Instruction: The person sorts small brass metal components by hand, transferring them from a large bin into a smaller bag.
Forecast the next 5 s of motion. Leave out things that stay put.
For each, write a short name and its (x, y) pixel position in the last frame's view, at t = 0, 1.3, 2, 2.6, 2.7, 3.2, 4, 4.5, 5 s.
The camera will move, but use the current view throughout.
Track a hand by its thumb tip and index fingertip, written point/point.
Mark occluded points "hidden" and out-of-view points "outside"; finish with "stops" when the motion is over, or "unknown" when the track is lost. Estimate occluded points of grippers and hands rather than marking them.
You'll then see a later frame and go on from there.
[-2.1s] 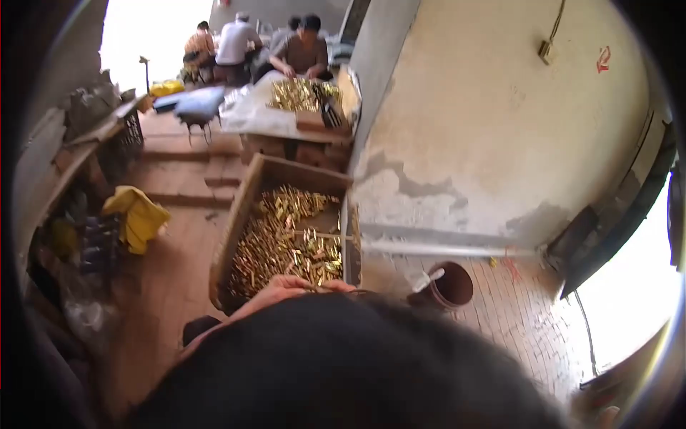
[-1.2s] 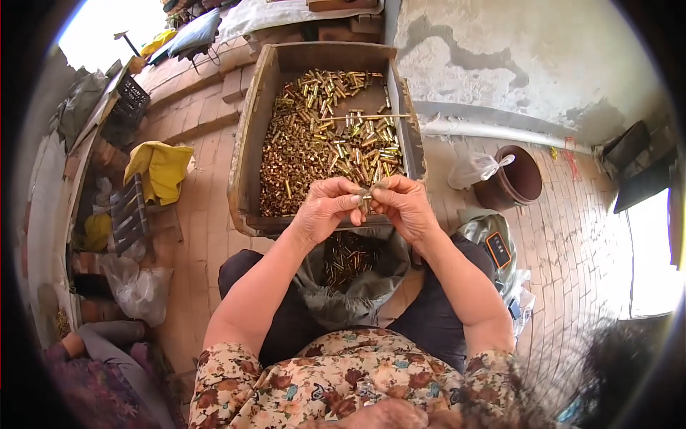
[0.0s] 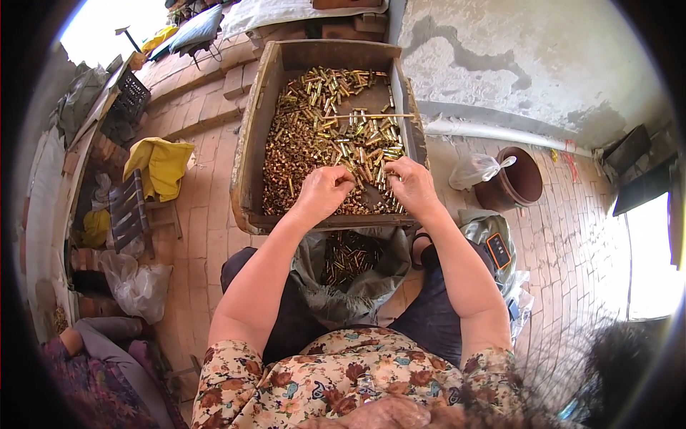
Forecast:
small brass sleeve: hidden hidden (379, 178) (370, 183) stops
right hand: (394, 177)/(389, 170) (390, 176)/(383, 168) (384, 176)/(381, 168) (379, 188)/(377, 182) (378, 189)/(377, 183) (375, 191)/(373, 185) (371, 186)/(370, 184) (375, 184)/(374, 183) (379, 182)/(377, 182)

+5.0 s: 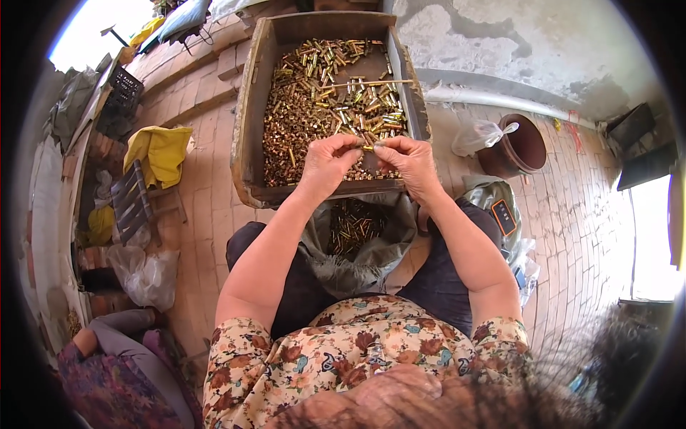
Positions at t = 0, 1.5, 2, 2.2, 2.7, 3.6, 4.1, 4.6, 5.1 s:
small brass sleeve: (368, 148) (367, 150) (366, 152) (364, 153) (373, 196) hidden hidden hidden hidden
left hand: (359, 153)/(361, 146) (354, 149)/(359, 147) (356, 152)/(359, 150) (357, 154)/(360, 153) (368, 190)/(369, 191) (356, 160)/(354, 157) (357, 161)/(361, 160) (361, 163)/(365, 161) (365, 153)/(370, 149)
right hand: (379, 147)/(378, 148) (379, 149)/(378, 148) (376, 153)/(376, 151) (375, 156)/(375, 152) (383, 186)/(381, 184) (383, 140)/(379, 136) (386, 142)/(383, 137) (389, 145)/(388, 136) (383, 158)/(379, 146)

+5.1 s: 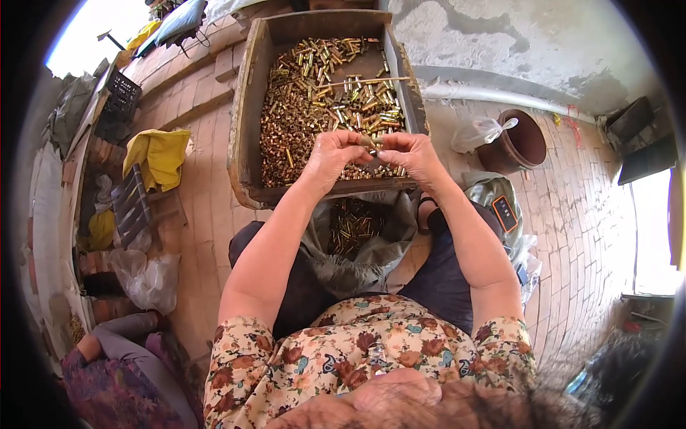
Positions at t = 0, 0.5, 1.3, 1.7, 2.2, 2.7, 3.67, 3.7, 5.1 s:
small brass sleeve: (375, 145) (373, 145) (374, 140) (360, 146) (371, 151) (367, 155) (371, 153) (371, 153) (380, 150)
left hand: (363, 149)/(368, 145) (366, 146)/(368, 146) (361, 140)/(365, 140) (348, 145)/(352, 146) (363, 153)/(366, 152) (357, 155)/(360, 154) (356, 152)/(360, 150) (356, 152)/(361, 151) (367, 159)/(371, 160)
right hand: (381, 154)/(377, 141) (376, 154)/(371, 135) (386, 141)/(383, 139) (373, 146)/(371, 141) (382, 152)/(380, 151) (380, 154)/(377, 151) (382, 157)/(379, 152) (382, 156)/(379, 151) (387, 158)/(384, 153)

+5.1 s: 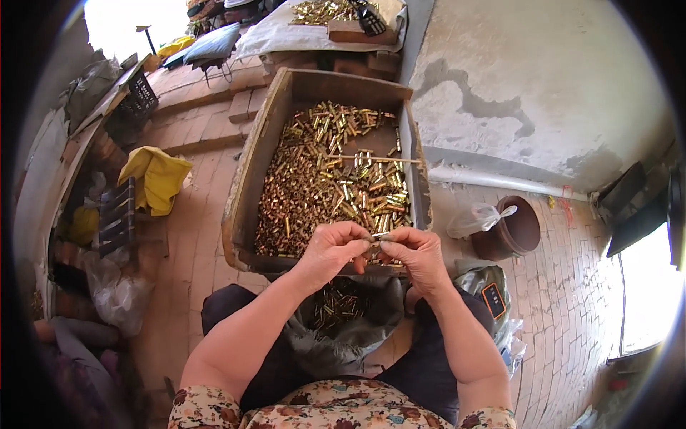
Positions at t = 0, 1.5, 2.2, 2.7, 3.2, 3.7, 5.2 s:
left hand: (364, 243)/(368, 245) (349, 243)/(354, 240) (350, 252)/(351, 248) (353, 246)/(353, 241) (362, 232)/(365, 229) (359, 229)/(359, 228) (359, 230)/(359, 229)
right hand: (385, 245)/(382, 239) (383, 235)/(384, 234) (383, 236)/(382, 231) (382, 236)/(382, 226) (372, 247)/(368, 222) (385, 228)/(387, 220) (383, 226)/(386, 230)

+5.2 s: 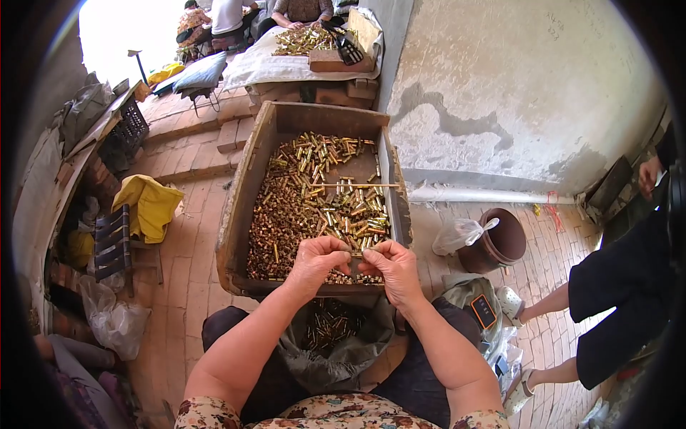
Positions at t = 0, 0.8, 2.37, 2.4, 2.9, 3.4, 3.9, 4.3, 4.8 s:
small brass sleeve: hidden hidden hidden hidden hidden hidden (366, 250) (354, 253) (350, 255)
left hand: (347, 255)/(347, 254) (348, 262)/(351, 258) (354, 311)/(354, 306) (352, 304)/(352, 299) (333, 251)/(332, 247) (331, 252)/(335, 250) (333, 255)/(336, 254) (342, 254)/(344, 251) (339, 253)/(342, 251)
right hand: (369, 250)/(372, 253) (369, 257)/(371, 258) (382, 264)/(380, 257) (380, 262)/(378, 255) (356, 246)/(355, 239) (363, 250)/(357, 243) (368, 256)/(365, 247) (365, 260)/(361, 254) (362, 256)/(360, 251)

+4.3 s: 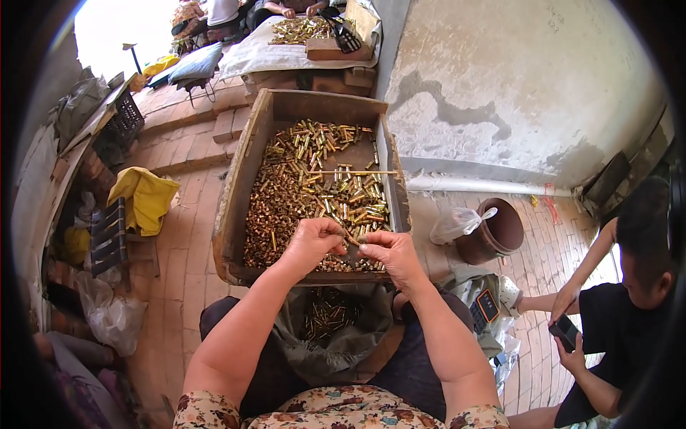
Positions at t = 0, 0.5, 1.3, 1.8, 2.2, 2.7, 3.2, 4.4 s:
small brass sleeve: (353, 240) (349, 242) (350, 245) (353, 246) (350, 251) (354, 257) hidden hidden
left hand: (340, 241)/(343, 238) (337, 240)/(341, 238) (338, 245)/(340, 242) (345, 249)/(347, 244) (342, 256)/(347, 249) (345, 257)/(349, 254) (336, 257)/(337, 255) (338, 251)/(340, 252)
right hand: (363, 248)/(360, 241) (361, 243)/(359, 238) (363, 241)/(364, 236) (365, 244)/(366, 239) (362, 248)/(362, 243) (366, 251)/(366, 245) (367, 266)/(362, 260) (363, 251)/(357, 246)

